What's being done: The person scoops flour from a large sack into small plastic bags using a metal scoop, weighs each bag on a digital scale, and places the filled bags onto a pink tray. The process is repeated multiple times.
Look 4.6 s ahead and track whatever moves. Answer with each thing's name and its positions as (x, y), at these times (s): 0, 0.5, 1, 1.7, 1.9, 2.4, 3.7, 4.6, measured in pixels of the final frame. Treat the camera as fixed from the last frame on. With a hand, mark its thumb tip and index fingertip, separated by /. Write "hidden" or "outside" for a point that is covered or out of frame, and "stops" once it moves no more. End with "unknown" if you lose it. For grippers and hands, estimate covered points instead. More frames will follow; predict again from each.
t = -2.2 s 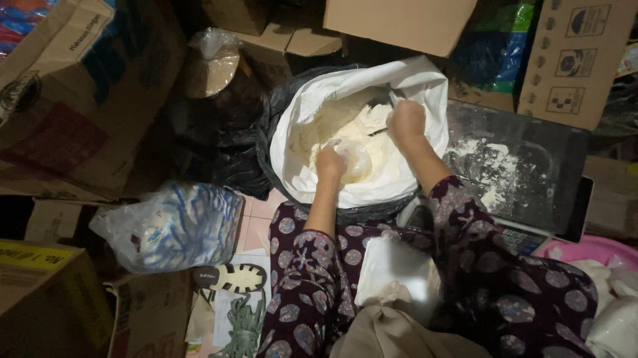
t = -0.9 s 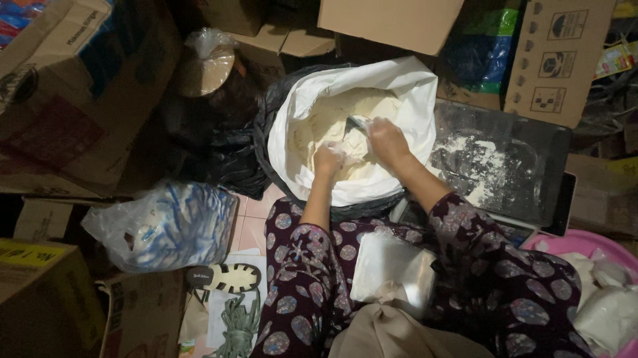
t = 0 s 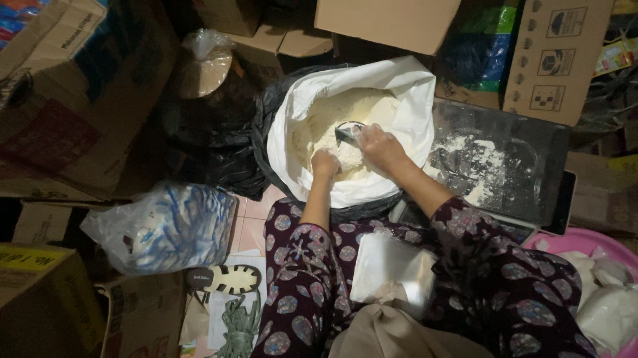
metal scoop: (348, 136) (346, 134) (348, 136) (368, 118) (363, 119) (371, 115) stops
right hand: (367, 144)/(359, 126) (365, 142)/(353, 125) (360, 153)/(354, 126) (385, 117)/(382, 101) (376, 120)/(376, 115) (370, 147)/(376, 148) (362, 145)/(361, 144) (362, 140)/(366, 132)

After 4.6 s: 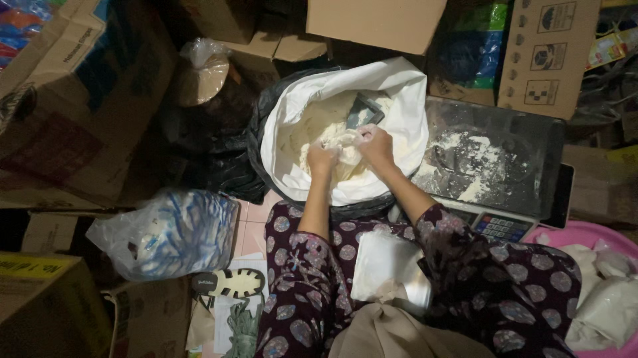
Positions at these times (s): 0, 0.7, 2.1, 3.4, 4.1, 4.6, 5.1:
small clear plastic bag of flour: (345, 151) (349, 153) (347, 150) (342, 147) (343, 149) (340, 148) (330, 142)
left hand: (336, 148)/(330, 144) (346, 148)/(340, 138) (334, 141)/(339, 137) (339, 146)/(335, 140) (333, 148)/(330, 144) (329, 149)/(326, 133) (323, 146)/(319, 145)
right hand: (355, 139)/(359, 131) (355, 142)/(359, 139) (361, 134)/(356, 137) (351, 149)/(351, 152) (356, 151)/(358, 136) (351, 147)/(353, 142) (374, 111)/(378, 102)

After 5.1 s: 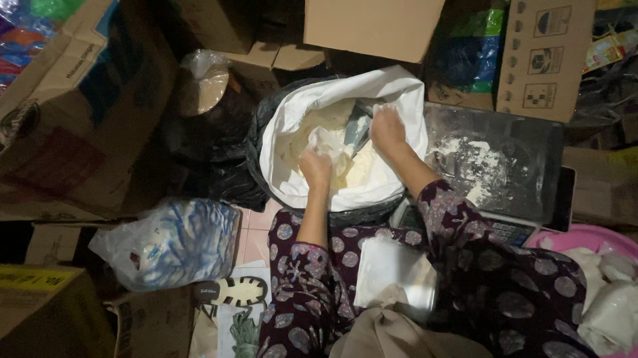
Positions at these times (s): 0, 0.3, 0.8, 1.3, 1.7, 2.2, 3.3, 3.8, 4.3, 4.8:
metal scoop: (359, 126) (355, 132) (338, 111) (347, 115) (348, 123) (355, 118) (347, 127) (340, 130) (354, 120) (359, 134)
left hand: (321, 156)/(318, 156) (320, 157)/(317, 149) (318, 159)/(316, 154) (319, 160)/(316, 151) (324, 158)/(316, 153) (320, 159)/(313, 147) (338, 156)/(331, 131) (334, 158)/(325, 136) stops
right hand: (372, 120)/(376, 110) (369, 123)/(375, 122) (359, 116)/(345, 100) (364, 120)/(362, 116) (371, 127)/(371, 126) (375, 122)/(379, 119) (367, 130)/(364, 122) (360, 130)/(350, 113) (372, 123)/(366, 97) (375, 141)/(375, 140)

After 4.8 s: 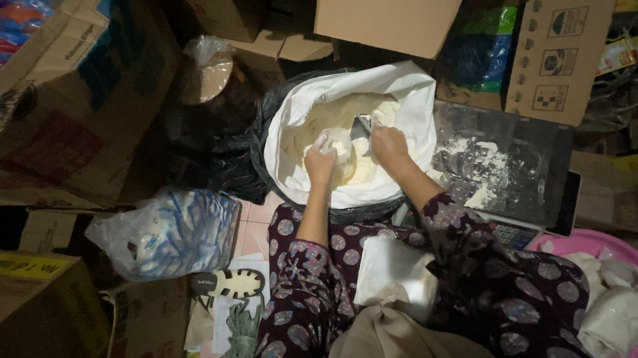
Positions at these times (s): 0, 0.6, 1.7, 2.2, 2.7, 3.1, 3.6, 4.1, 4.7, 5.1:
metal scoop: (362, 129) (370, 118) (351, 121) (365, 119) (365, 127) (369, 118) stops
small clear plastic bag of flour: (337, 150) (334, 151) (336, 150) (335, 150) (335, 151) (339, 153) (348, 157) (359, 154) (403, 127) (460, 129)
left hand: (333, 150)/(324, 133) (330, 152)/(321, 133) (331, 153)/(322, 134) (333, 154)/(324, 134) (333, 154)/(326, 137) (336, 154)/(333, 138) (337, 157)/(337, 146) (343, 145)/(337, 141) (388, 112)/(380, 109) (458, 101)/(452, 93)
right hand: (378, 137)/(378, 137) (390, 125)/(394, 126) (369, 132)/(363, 102) (388, 124)/(387, 95) (380, 132)/(385, 117) (352, 139)/(356, 128) (360, 152)/(360, 156) (372, 145)/(373, 147) (426, 119)/(421, 123) (493, 115)/(486, 116)

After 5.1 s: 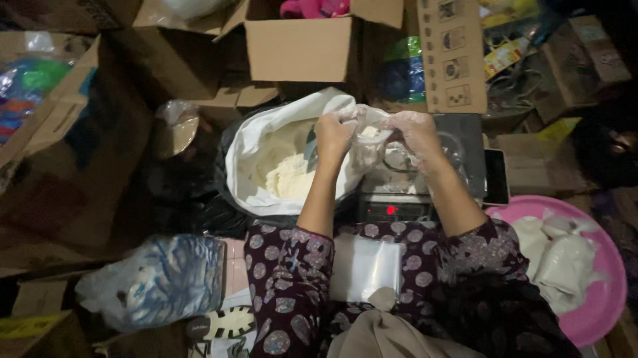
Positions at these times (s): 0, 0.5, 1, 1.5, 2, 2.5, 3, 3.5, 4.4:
small clear plastic bag of flour: (370, 138) (412, 137) (420, 135) (420, 135) stops
left hand: (359, 116)/(356, 112) (408, 115)/(399, 115) (415, 125)/(411, 111) (412, 130)/(410, 119) (412, 126)/(414, 118) (415, 125)/(412, 117) (415, 126)/(413, 119) (412, 122)/(405, 108) (401, 117)/(403, 125)
right hand: (389, 121)/(386, 123) (429, 127)/(428, 130) (437, 127)/(438, 128) (433, 128)/(437, 127) (431, 130)/(443, 123) (429, 126)/(443, 120) (429, 128)/(442, 122) (427, 128)/(435, 123) (430, 115)/(425, 121)

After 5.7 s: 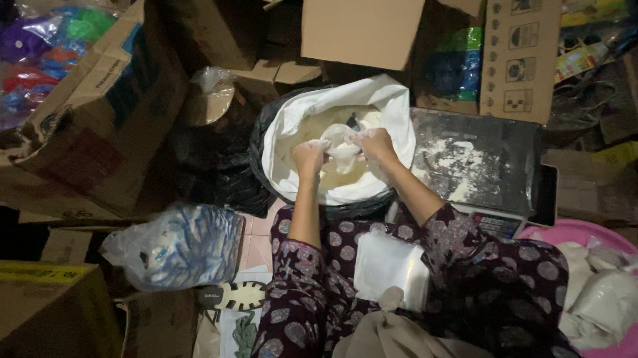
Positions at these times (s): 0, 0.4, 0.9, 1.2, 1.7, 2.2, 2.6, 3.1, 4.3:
small clear plastic bag of flour: (342, 148) (338, 156) (337, 158) (329, 155) stops
left hand: (328, 141)/(329, 145) (327, 150)/(327, 158) (330, 151)/(317, 146) (340, 147)/(331, 137) (391, 173)/(375, 160) (396, 183)/(383, 169) (394, 188)/(381, 169) (393, 188)/(381, 171) (377, 173)/(368, 170)
right hand: (350, 137)/(352, 143) (345, 145)/(349, 151) (343, 142)/(349, 153) (363, 135)/(364, 135) (376, 149)/(384, 149) (381, 151)/(386, 149) (347, 129)/(363, 126) (359, 122)/(362, 119) (386, 109)/(383, 104)

